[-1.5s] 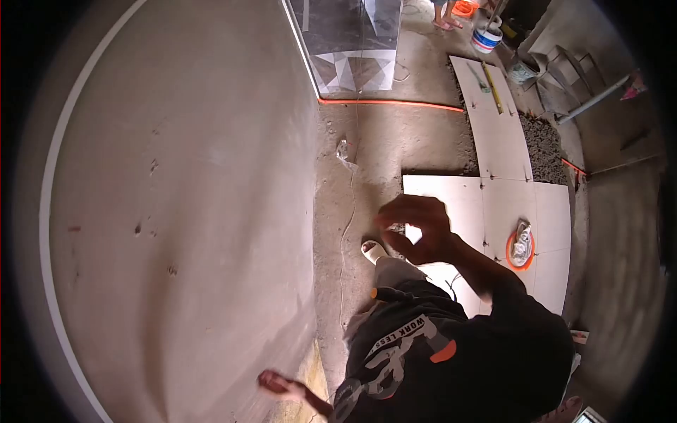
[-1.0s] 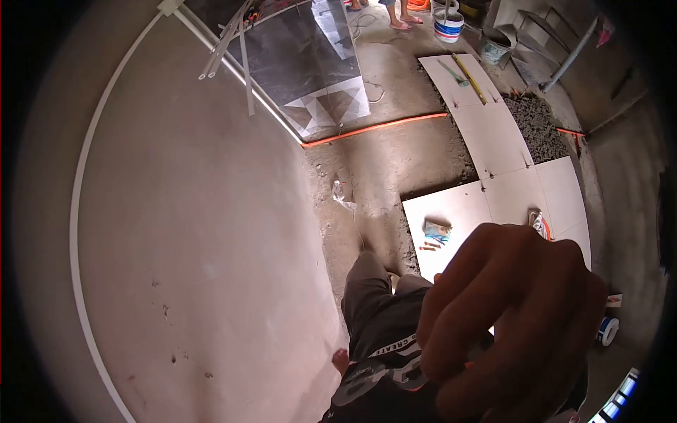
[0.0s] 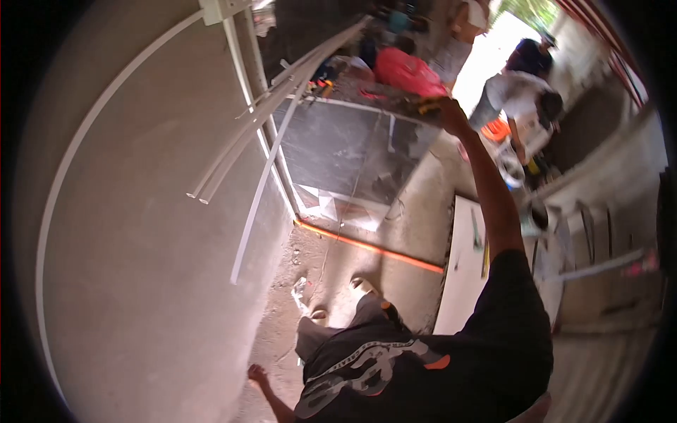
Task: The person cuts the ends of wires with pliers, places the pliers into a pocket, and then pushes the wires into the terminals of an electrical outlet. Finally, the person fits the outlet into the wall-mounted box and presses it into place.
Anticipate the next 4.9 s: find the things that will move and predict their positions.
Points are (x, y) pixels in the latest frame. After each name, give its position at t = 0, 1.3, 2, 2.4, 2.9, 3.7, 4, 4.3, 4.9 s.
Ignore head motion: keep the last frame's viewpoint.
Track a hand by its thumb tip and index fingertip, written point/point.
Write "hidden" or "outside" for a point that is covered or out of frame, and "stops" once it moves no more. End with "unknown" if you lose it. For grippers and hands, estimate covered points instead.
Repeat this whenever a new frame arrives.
yellow and black pliers: (425, 105) outside outside hidden hidden hidden hidden hidden hidden
left hand: (258, 364)/(254, 362) outside unknown
right hand: (440, 115)/(427, 106) outside outside outside unknown

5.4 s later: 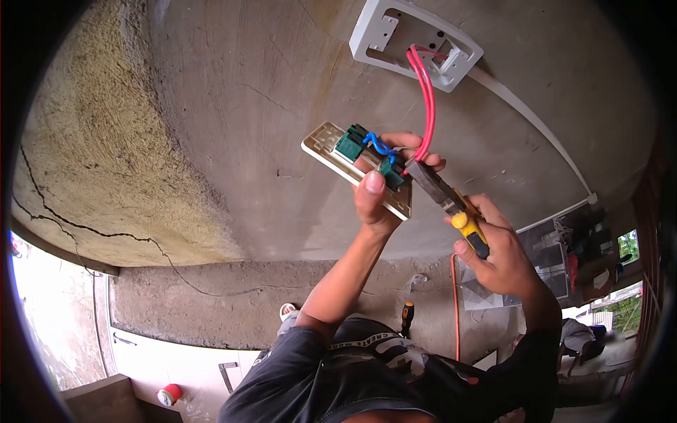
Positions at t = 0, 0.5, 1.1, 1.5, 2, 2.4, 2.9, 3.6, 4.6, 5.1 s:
yellow and black pliers: (453, 210) (454, 211) (459, 217) (462, 209) (447, 223) (458, 204) (449, 204) (434, 208) (414, 330) (407, 245)
white outlet plate with green terminals: (359, 169) (359, 170) (368, 168) (370, 168) (363, 173) (365, 173) (364, 174) (361, 183) (384, 140) (384, 140)
left hand: (373, 175)/(405, 132) (375, 178)/(401, 132) (363, 176)/(403, 139) (386, 175)/(415, 139) (342, 177)/(394, 144) (335, 176)/(389, 127) (325, 180)/(384, 130) (327, 184)/(393, 137) (320, 301)/(319, 298) (351, 289)/(356, 287)
right hand: (458, 244)/(453, 222) (456, 247)/(449, 222) (469, 251)/(453, 239) (472, 243)/(458, 219) (458, 253)/(449, 247) (472, 237)/(461, 211) (464, 236)/(463, 218) (458, 238)/(459, 219) (410, 334)/(410, 329) (397, 255)/(389, 247)

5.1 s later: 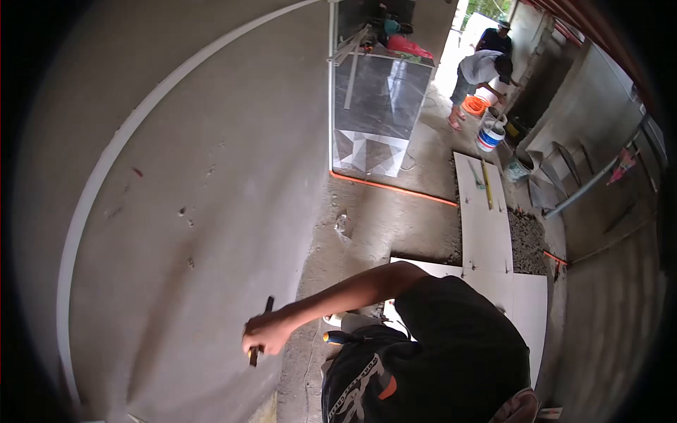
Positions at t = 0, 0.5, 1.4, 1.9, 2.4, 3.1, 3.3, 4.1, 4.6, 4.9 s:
yellow and black pliers: (261, 330) outside outside outside outside outside outside outside outside outside
left hand: (310, 344)/(310, 337) (307, 342)/(305, 333) (373, 410)/(375, 406) (369, 414)/(369, 414) (366, 415)/(370, 416) outside (370, 416)/(373, 415) (370, 416)/(367, 421) (377, 407)/(377, 409) (381, 406)/(380, 405)
right hand: (267, 348)/(257, 353) outside outside outside outside outside outside outside outside outside

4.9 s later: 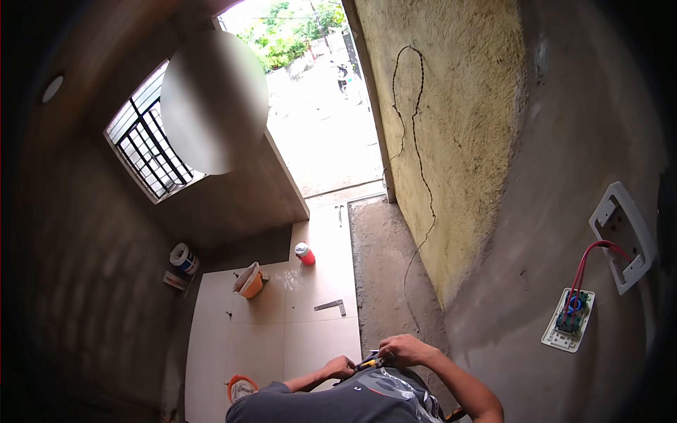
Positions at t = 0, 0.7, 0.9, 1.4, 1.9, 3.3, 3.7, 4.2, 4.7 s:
yellow and black pliers: (373, 361) (361, 365) (355, 365) (379, 356) (425, 336) (425, 336) hidden hidden hidden
white outlet plate with green terminals: (569, 319) (569, 319) (569, 319) (569, 319) (569, 319) (611, 318) (621, 327) (613, 322) (612, 311)
red electrical wires: (591, 247) (591, 247) (591, 247) (591, 247) (597, 247) (633, 243) (645, 245) (634, 225) (637, 248)
left hand: (355, 374)/(355, 372) (357, 371)/(345, 360) (352, 374)/(346, 366) (357, 338)/(363, 324) (574, 257)/(573, 272) (611, 214)/(622, 215) (618, 219)/(625, 216) (622, 221)/(621, 213) (621, 229)/(624, 224)
right hand: (390, 362)/(379, 358) (372, 362)/(367, 359) (366, 364)/(365, 360) (399, 353)/(395, 341) (544, 378)/(571, 381) unknown

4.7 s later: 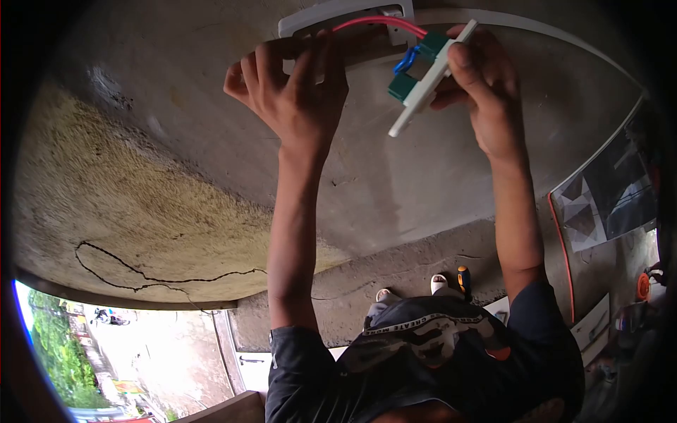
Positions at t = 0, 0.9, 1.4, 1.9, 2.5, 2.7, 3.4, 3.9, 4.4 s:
white outlet plate with green terminals: (431, 78) (377, 74) (378, 58) (383, 68) (435, 56) (426, 77) (424, 98) (426, 103) (459, 105)
red electrical wires: (372, 19) (378, 26) (379, 20) (377, 22) (367, 23) (368, 20) (376, 21) (377, 21) (405, 20)
left hand: (329, 42)/(327, 35) (337, 93)/(319, 64) (339, 62)/(318, 42) (357, 78)/(339, 57) (315, 51)/(308, 34) (316, 52)/(309, 35) (336, 51)/(325, 26) (333, 48)/(321, 26) (336, 43)/(335, 24)
right hand: (460, 47)/(444, 34) (404, 38)/(392, 45) (406, 85)/(435, 16) (423, 76)/(400, 23) (418, 82)/(430, 15) (432, 77)/(428, 17) (431, 83)/(420, 68) (427, 83)/(428, 76) (449, 89)/(468, 61)

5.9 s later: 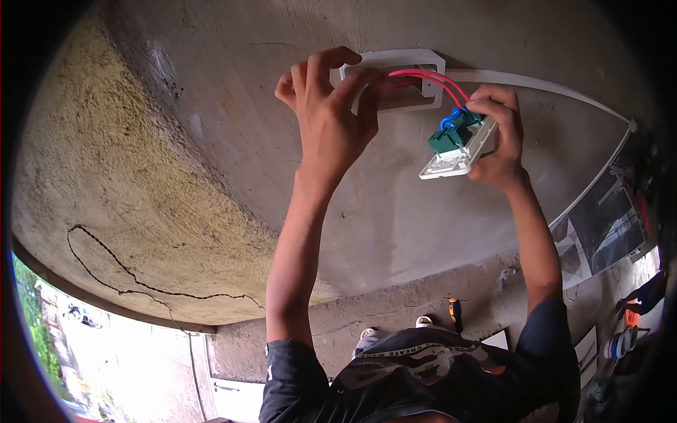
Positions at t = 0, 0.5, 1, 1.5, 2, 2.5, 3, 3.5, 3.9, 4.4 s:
white outlet plate with green terminals: (459, 146) (452, 147) (475, 126) (476, 117) (464, 127) (460, 129) (443, 133) (428, 141) (433, 139) (434, 139)
red electrical wires: (425, 74) (417, 89) (425, 90) (424, 81) (427, 66) (418, 68) (417, 78) (421, 91) (415, 85) (413, 86)
left hand: (371, 87)/(379, 75) (371, 97)/(374, 84) (371, 96)/(382, 85) (374, 96)/(380, 81) (378, 75)/(378, 75) (374, 76)/(377, 71) (374, 81)/(375, 80) (388, 85)/(400, 80) (387, 91)/(406, 82) (375, 88)/(405, 79)
right hand: (449, 141)/(466, 105) (452, 145)/(489, 90) (479, 146)/(487, 80) (474, 138)/(489, 76) (468, 131)/(468, 86) (470, 129)/(453, 82) (454, 132)/(438, 87) (440, 143)/(428, 94) (451, 128)/(439, 104) (460, 118)/(455, 99)

